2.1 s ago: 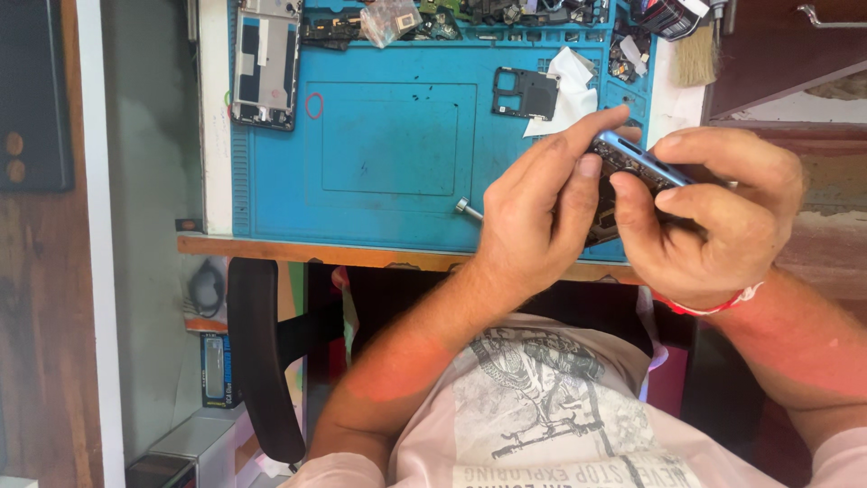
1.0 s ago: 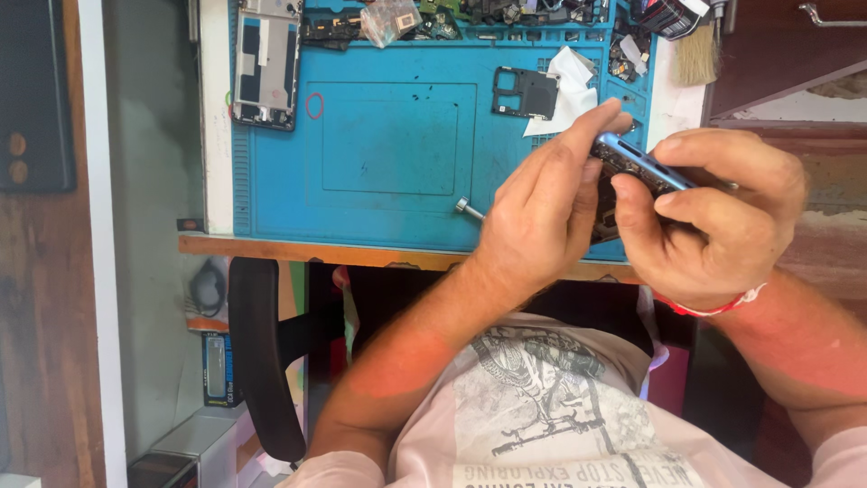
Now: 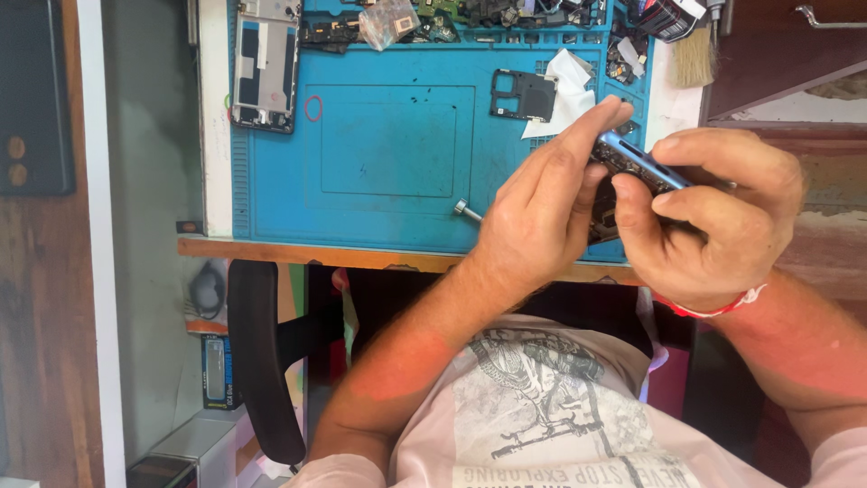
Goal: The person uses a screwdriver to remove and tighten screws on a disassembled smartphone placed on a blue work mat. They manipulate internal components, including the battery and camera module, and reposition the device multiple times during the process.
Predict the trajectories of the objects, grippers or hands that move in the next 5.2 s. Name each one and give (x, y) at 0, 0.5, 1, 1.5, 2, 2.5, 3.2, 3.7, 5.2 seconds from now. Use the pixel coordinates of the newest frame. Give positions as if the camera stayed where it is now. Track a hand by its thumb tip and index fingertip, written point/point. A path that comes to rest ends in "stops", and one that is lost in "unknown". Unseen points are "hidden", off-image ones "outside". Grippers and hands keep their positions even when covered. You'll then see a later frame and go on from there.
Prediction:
left hand: (593, 161)/(600, 103) (593, 155)/(599, 121) (601, 155)/(608, 131) (594, 158)/(613, 134) (593, 160)/(612, 143) (594, 161)/(607, 144) (594, 161)/(611, 148) (597, 163)/(614, 150) (595, 155)/(609, 132)
right hand: (616, 179)/(676, 194) (618, 185)/(671, 194) (618, 184)/(677, 199) (623, 188)/(675, 201) (616, 183)/(671, 204) (621, 188)/(672, 205) (624, 191)/(677, 208) (626, 189)/(681, 206) (637, 161)/(693, 158)

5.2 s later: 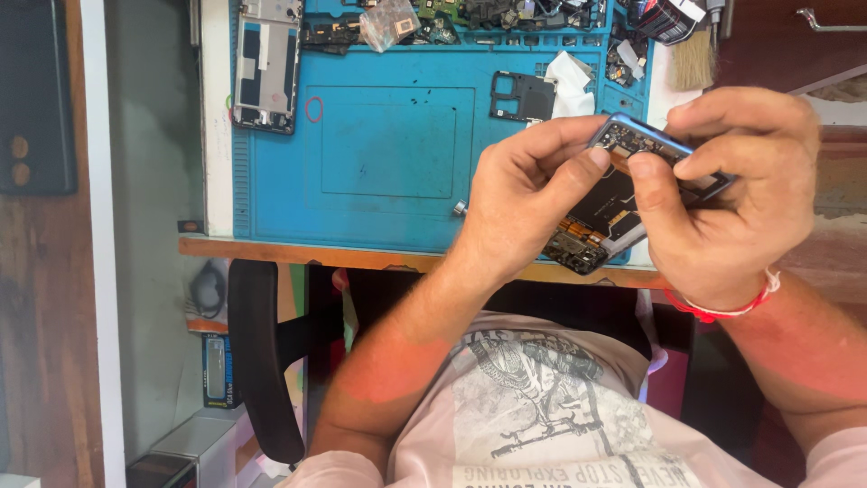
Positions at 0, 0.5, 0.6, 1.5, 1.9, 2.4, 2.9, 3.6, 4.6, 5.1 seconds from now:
opened blue-edged smartphone: (623, 197) (620, 197) (620, 197) (614, 203) (612, 202) (612, 195) (369, 126) (398, 180) (420, 188) (434, 197)
silver precision screwdriver: (462, 210) (462, 210) (462, 210) (462, 210) (462, 210) (462, 210) (462, 210) (502, 242) outside hidden
left hand: (596, 158)/(610, 134) (594, 158)/(611, 139) (593, 160)/(610, 141) (595, 161)/(608, 141) (595, 163)/(600, 161) (594, 148)/(607, 132) (336, 87)/(343, 68) (455, 145)/(447, 133) (476, 157)/(476, 146) (489, 164)/(490, 146)
right hand: (638, 163)/(693, 160) (633, 171)/(680, 180) (633, 173)/(680, 181) (626, 169)/(673, 168) (626, 173)/(668, 178) (623, 166)/(685, 144) (526, 204)/(524, 180) (520, 247)/(507, 227) (604, 40)/(593, 11) unknown

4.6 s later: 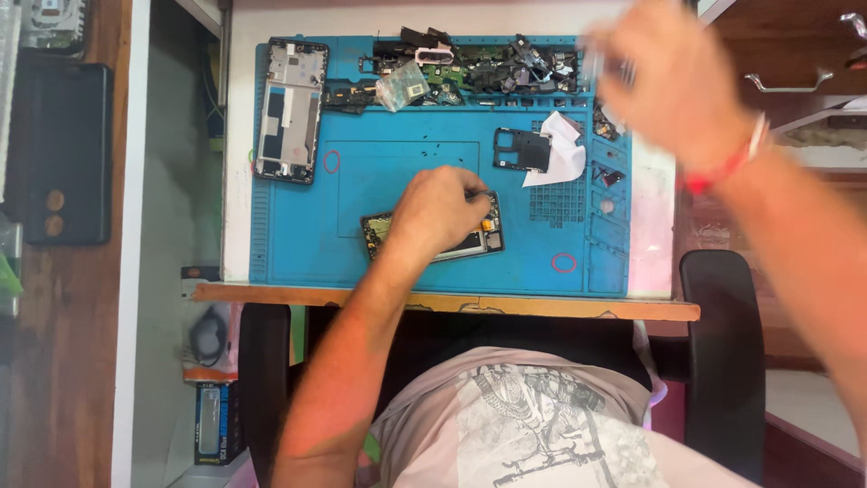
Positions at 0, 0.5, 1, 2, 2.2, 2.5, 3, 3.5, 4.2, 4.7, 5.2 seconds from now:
opened blue-edged smartphone: (432, 229) (446, 236) (446, 240) (455, 234) (459, 229) (447, 232) stops
silver precision screwdriver: (616, 65) hidden hidden (584, 156) (565, 161) (557, 174) (542, 181) (519, 184) (533, 170) (575, 173) (575, 172)
small black phone speaker module: hidden hidden hidden (553, 172) (545, 185) (542, 204) (522, 209) (506, 211) (506, 209) (511, 219) (509, 221)
left hand: (483, 200)/(481, 191) (496, 207)/(496, 191) (494, 204)/(493, 194) (469, 192)/(465, 186) (463, 208)/(458, 200) (487, 241)/(482, 226) (495, 253)/(493, 237) (495, 249)/(492, 234) (500, 228)/(488, 212) (513, 197)/(504, 185) (513, 201)/(507, 190)

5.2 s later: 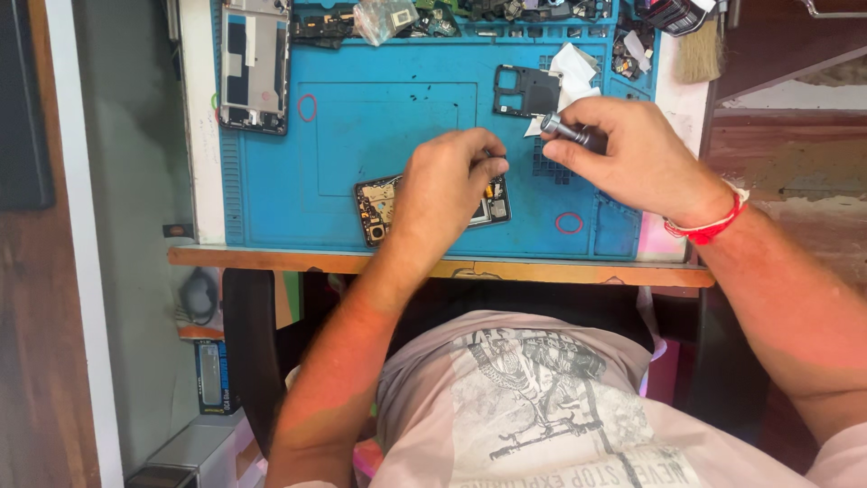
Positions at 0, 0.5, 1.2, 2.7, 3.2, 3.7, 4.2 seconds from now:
silver precision screwdriver: (577, 136) (569, 168) (520, 236) stops
left hand: (503, 164)/(496, 150) (503, 166)/(493, 155) (506, 172)/(498, 167) (501, 172)/(493, 164) (489, 189)/(495, 171) (488, 215)/(504, 169) (473, 211)/(499, 180)
right hand: (550, 152)/(554, 134) (541, 185)/(543, 164) (516, 248)/(509, 206) (520, 240)/(513, 198) (518, 243)/(512, 202) (524, 242)/(514, 201) (526, 246)/(516, 203)

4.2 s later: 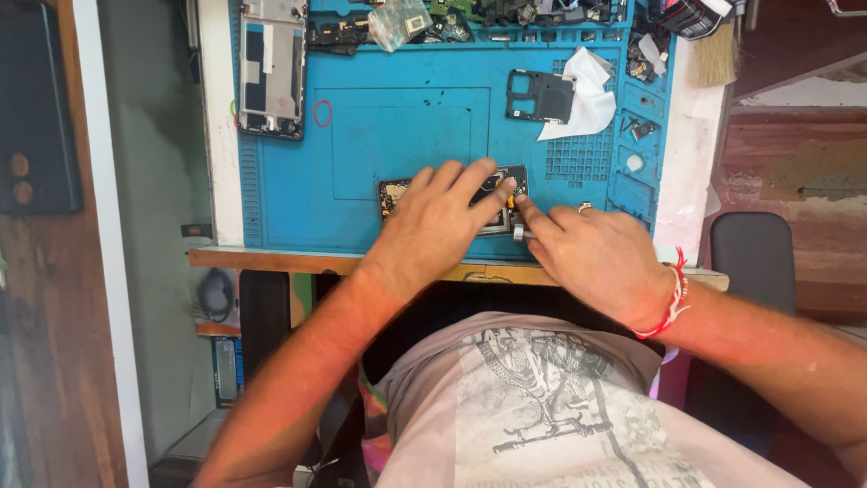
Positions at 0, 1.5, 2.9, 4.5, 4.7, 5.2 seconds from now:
silver precision screwdriver: (524, 235) (530, 243) (611, 213) hidden hidden hidden
left hand: (480, 214)/(506, 182) (474, 222)/(503, 205) (492, 232)/(513, 205) (500, 241)/(506, 213) stops
right hand: (533, 248)/(523, 206) (542, 251)/(517, 207) (596, 226)/(584, 207) unknown

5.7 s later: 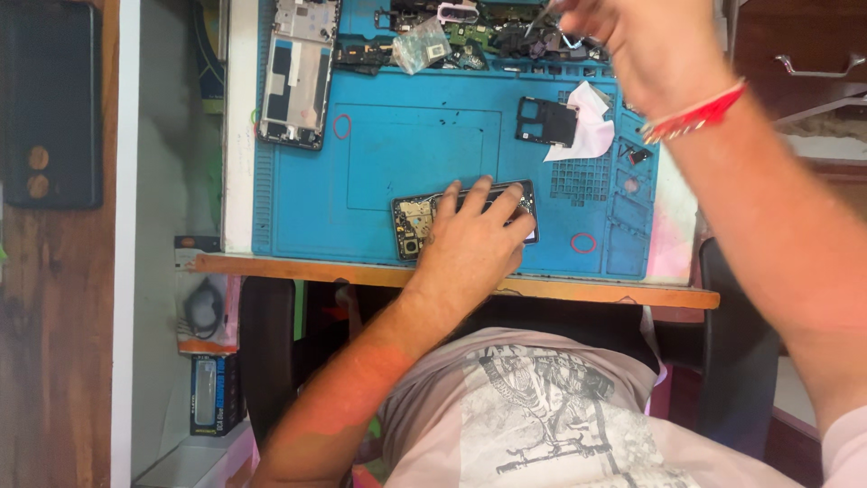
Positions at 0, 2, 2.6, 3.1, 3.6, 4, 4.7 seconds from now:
silver precision screwdriver: hidden hidden hidden (555, 35) (571, 52) (586, 80) (515, 87)
left hand: (515, 247)/(521, 223) (516, 245)/(524, 222) (518, 247)/(528, 218) (514, 241)/(528, 211) (529, 240)/(528, 208) (530, 251)/(534, 205) (512, 237)/(527, 202)

